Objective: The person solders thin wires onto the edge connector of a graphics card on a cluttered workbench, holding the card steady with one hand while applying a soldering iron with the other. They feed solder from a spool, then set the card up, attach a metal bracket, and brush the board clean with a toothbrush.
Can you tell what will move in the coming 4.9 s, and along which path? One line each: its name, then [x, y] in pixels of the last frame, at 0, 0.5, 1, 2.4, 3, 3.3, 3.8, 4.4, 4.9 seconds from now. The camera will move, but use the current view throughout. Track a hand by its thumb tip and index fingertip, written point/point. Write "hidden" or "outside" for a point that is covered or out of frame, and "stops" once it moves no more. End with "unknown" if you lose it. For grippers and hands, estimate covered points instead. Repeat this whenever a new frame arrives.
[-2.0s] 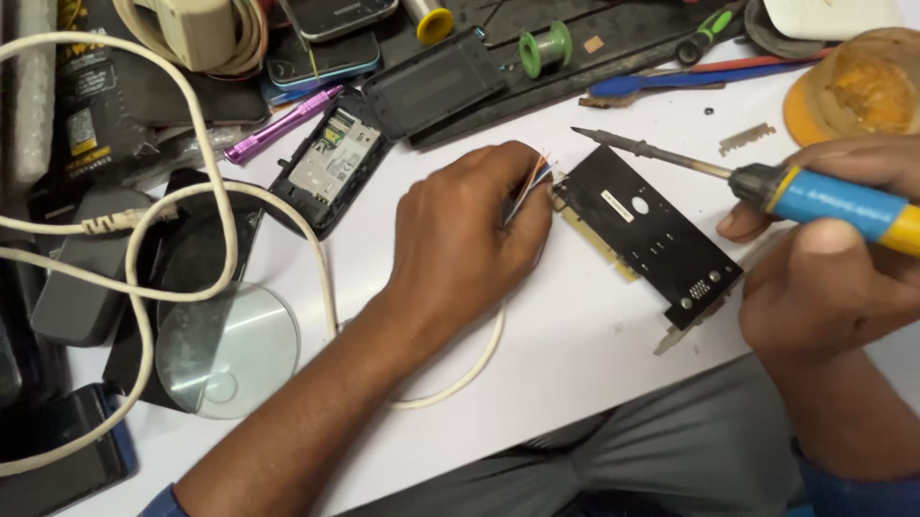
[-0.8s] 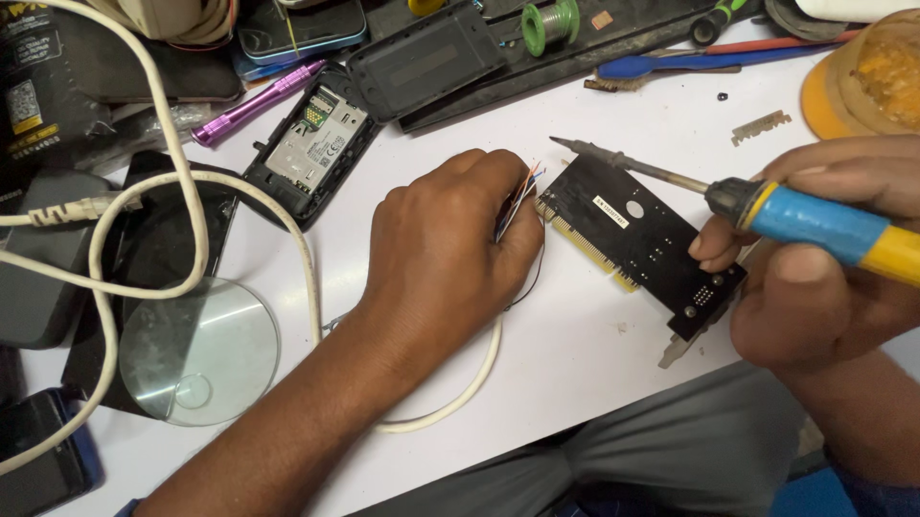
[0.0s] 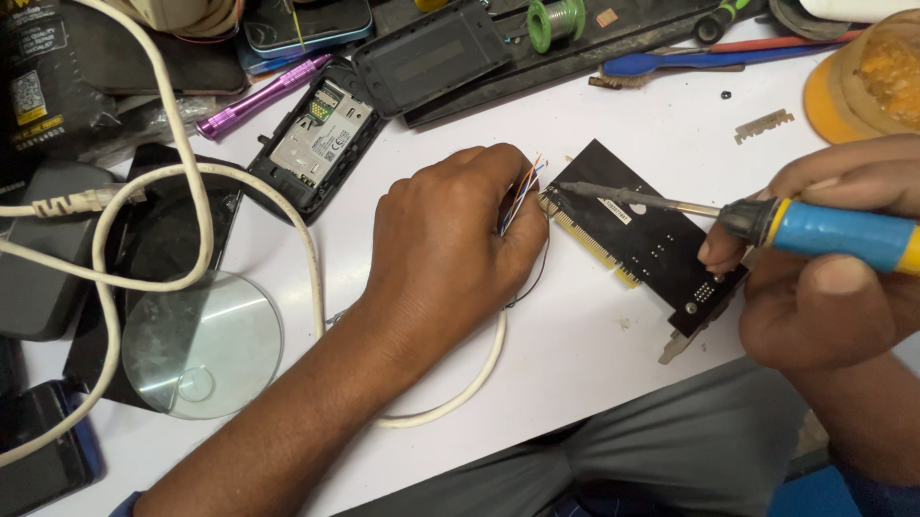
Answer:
blue and yellow soldering iron: [779, 225] [768, 228] [767, 221] outside outside outside outside outside outside
white cable with stripped coloured wires: [502, 319] [500, 322] [501, 318] [485, 327] [495, 318] [506, 340] [465, 400] stops
left hand: [532, 198]/[512, 203] [530, 200]/[512, 207] [528, 197]/[511, 204] [580, 219]/[573, 192] [592, 214]/[589, 213] [637, 287]/[627, 286] [633, 328]/[628, 307] [627, 317]/[632, 305] [643, 299]/[633, 296]
right hand: [840, 240]/[823, 177] [806, 235]/[807, 176] [817, 233]/[811, 173] outside outside [864, 337]/outside [790, 310]/outside [886, 278]/outside [894, 170]/outside

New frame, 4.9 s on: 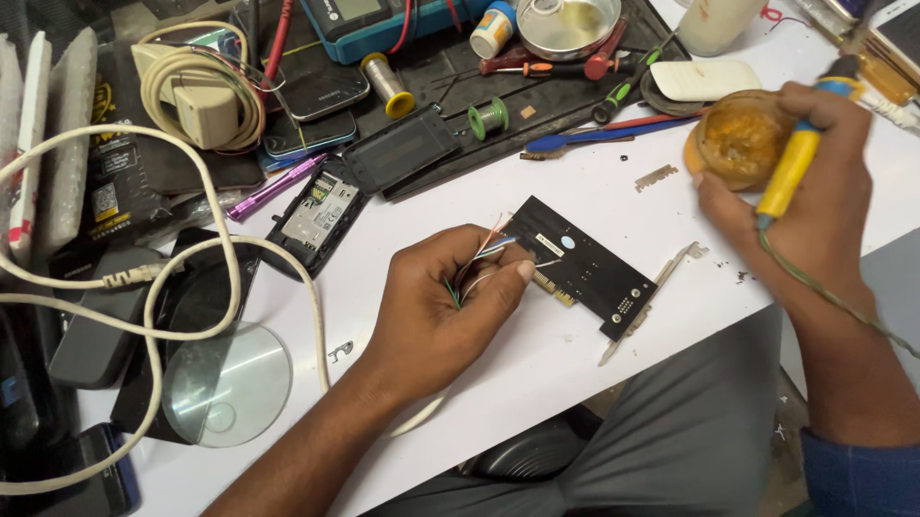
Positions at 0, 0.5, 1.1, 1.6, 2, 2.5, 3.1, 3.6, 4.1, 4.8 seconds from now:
blue and yellow soldering iron: [834, 89] [634, 210] [583, 250] [689, 186] [806, 154] [919, 144] [820, 155] [806, 146] [797, 144] [801, 153]
white cable with stripped coloured wires: [436, 402] [324, 394] [318, 406] [316, 395] [459, 347] [468, 323] stops
round orange flux jar: [740, 141] [592, 262] [576, 272] [638, 231] [742, 170] [728, 166] stops
left hand: [523, 271]/[524, 274] [516, 286]/[504, 274] [500, 299]/[488, 294] [481, 260]/[476, 254] [470, 239]/[459, 216] [347, 146]/[348, 143] [381, 132]/[369, 133] [375, 125]/[364, 124] [367, 116]/[360, 114] [368, 115]/[339, 65]
right hand: [699, 180]/[794, 105] [567, 327]/[593, 243] [537, 340]/[539, 286] [589, 295]/[653, 213] [692, 207]/[774, 139] [817, 199]/[884, 160] [897, 198]/[849, 136] [833, 183]/[826, 147] [829, 166]/[814, 140] [824, 171]/[824, 161]

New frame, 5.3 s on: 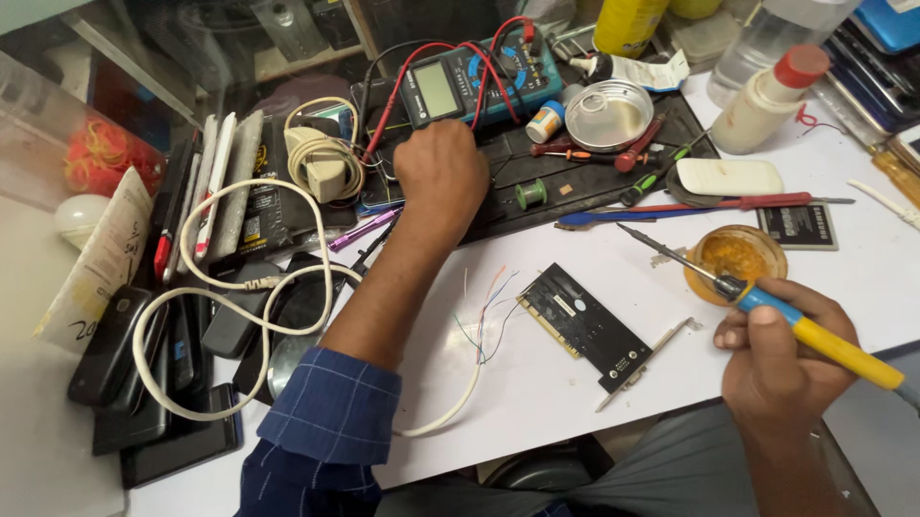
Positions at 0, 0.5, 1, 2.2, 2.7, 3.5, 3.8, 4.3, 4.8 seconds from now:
blue and yellow soldering iron: [747, 294] [757, 304] [746, 286] [707, 308] [694, 307] [697, 307] [724, 280] [817, 303] [841, 337]
yellow solder spool: [451, 170] [457, 179] [488, 270] [502, 306] [505, 315] [505, 318] [423, 237] [366, 225] [338, 234]
left hand: [469, 153]/[456, 153] [466, 191]/[466, 177] [450, 278]/[485, 241] [481, 322]/[494, 280] [483, 331]/[498, 283] [483, 333]/[500, 285] [417, 242]/[427, 225] [361, 212]/[382, 212] [375, 232]/[373, 223]
right hand: [764, 313]/[765, 303] [777, 321]/[774, 312] [767, 350]/[781, 285] [746, 311]/[704, 314] [738, 305]/[691, 313] [739, 303]/[694, 313] [757, 293]/[734, 297] [835, 329]/[802, 316] [868, 355]/[854, 351]

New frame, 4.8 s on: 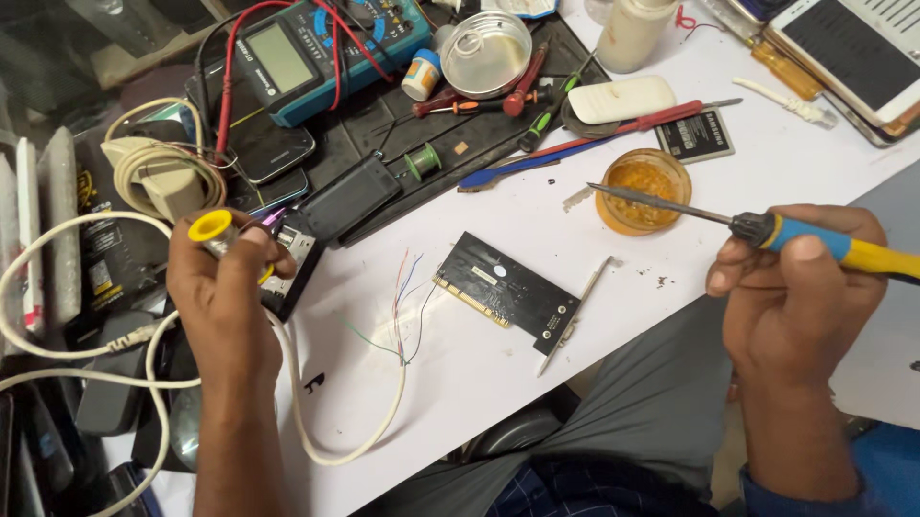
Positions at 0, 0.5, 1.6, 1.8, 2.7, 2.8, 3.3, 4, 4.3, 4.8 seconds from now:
blue and yellow soldering iron: [773, 233] [804, 242] [826, 245] [825, 247] [816, 253] [814, 253] [819, 253] [844, 261] [870, 253] [907, 254]
yellow solder spool: [230, 244] [232, 259] [512, 187] [518, 182] [509, 195] [517, 187] [532, 198] [555, 149] [588, 183] [624, 68]
flat metal file: hidden hidden [551, 159] [554, 159] [533, 186] [539, 188] [555, 206] [574, 151] [585, 147] [565, 160]
blue toothbrush: [529, 162] [529, 162] [590, 162] [589, 169] [580, 191] [582, 193] [594, 205] [589, 207] [612, 182] [662, 98]
long thin red screwdriver: [615, 132] [615, 132] [639, 127] [640, 130] [634, 143] [634, 143] [640, 150] [637, 144] [643, 139] [656, 118]
left hand: [251, 236]/[247, 225] [274, 239]/[259, 249] [498, 209]/[527, 165] [502, 208]/[523, 169] [492, 195]/[500, 181] [497, 186]/[501, 171] [512, 204]/[519, 181] [549, 172]/[541, 135] [565, 203]/[566, 173] [621, 94]/[609, 61]
right hand: [802, 245]/[787, 243] [834, 264]/[799, 255] [856, 266]/[815, 260] [856, 268]/[822, 257] [848, 271]/[816, 260] [848, 270]/[814, 261] [851, 270]/[817, 266] [874, 279]/[843, 270] [900, 274]/[852, 267] outside/[893, 267]

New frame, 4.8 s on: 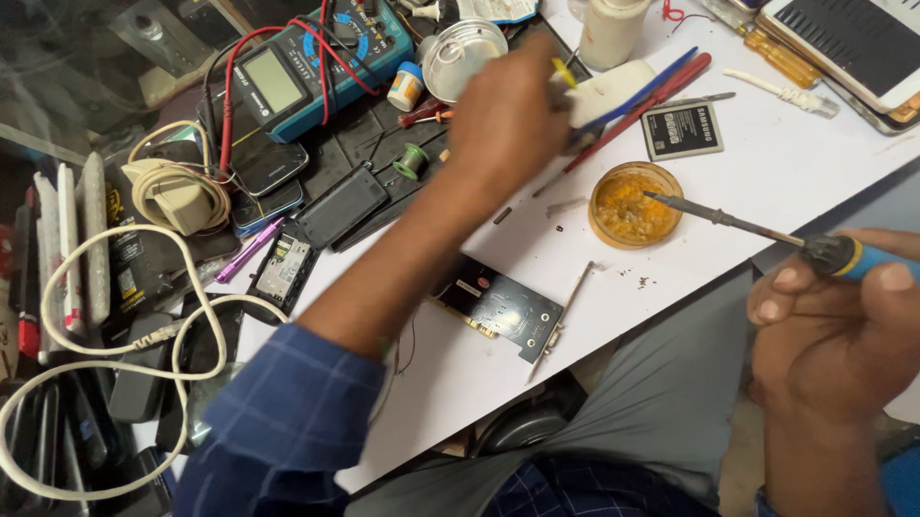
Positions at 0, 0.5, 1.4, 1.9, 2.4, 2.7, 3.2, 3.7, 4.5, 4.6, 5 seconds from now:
blue and yellow soldering iron: [851, 258] [664, 254] [704, 241] [779, 244] [646, 240] [574, 238] [515, 242] [511, 245] [510, 234] [491, 275] [574, 196]
yellow solder spool: [559, 78] [443, 183] [464, 270] [563, 230] [422, 264] [420, 247] [400, 234] stops
flat metal file: [515, 167] [495, 181] [484, 186] [484, 186] [469, 201] [460, 197] [450, 205] stops
black circuit card with metal bracket: [500, 304] [500, 304] [479, 343] [491, 338] [476, 336] stops
left hand: [560, 103]/[544, 71] [448, 210]/[435, 177] [463, 287]/[473, 248] [545, 246]/[550, 218] [428, 281]/[412, 255] [414, 258]/[410, 231] [405, 244]/[391, 224] [409, 238]/[392, 220] stops
right hand: [878, 283]/[840, 272] [709, 258]/[680, 249] [729, 258]/[691, 256] [809, 262]/[757, 263] [663, 259]/[664, 219] [578, 252]/[586, 218] [519, 256]/[517, 223] [508, 266]/[508, 241] [496, 262]/[497, 239] [503, 271]/[502, 248] [580, 191]/[591, 187]

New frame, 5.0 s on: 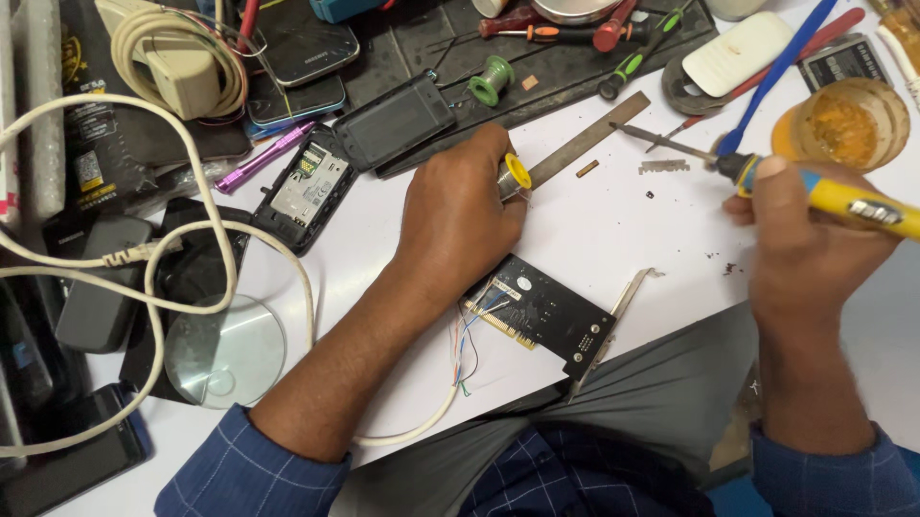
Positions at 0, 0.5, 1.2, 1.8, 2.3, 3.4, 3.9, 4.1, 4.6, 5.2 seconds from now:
blue and yellow soldering iron: [749, 172] [694, 213] [698, 213] [674, 233] [671, 228] [657, 246] [787, 227] [835, 254] [737, 266] [712, 188]
yellow solder spool: [512, 175] [512, 176] [513, 175] [512, 175] [512, 176] [514, 178] [542, 134] [535, 136] [381, 161] [477, 181]
flat metal file: [561, 158] [561, 158] [563, 155] [562, 157] [560, 158] [561, 157] [578, 121] stops
left hand: [517, 188]/[502, 163] [515, 191]/[500, 166] [514, 190]/[500, 165] [517, 192]/[505, 165] [518, 189]/[505, 165] [518, 192]/[503, 166] [528, 151]/[530, 112] [542, 152]/[528, 112] [390, 159]/[396, 134] [487, 189]/[496, 157]
right hand: [769, 168]/[771, 165] [696, 225]/[712, 209] [698, 232]/[707, 208] [674, 255]/[691, 215] [653, 257]/[668, 223] [657, 257]/[670, 227] [812, 244]/[787, 222] [861, 283]/[807, 262] [785, 276]/[729, 268] [759, 196]/[715, 202]

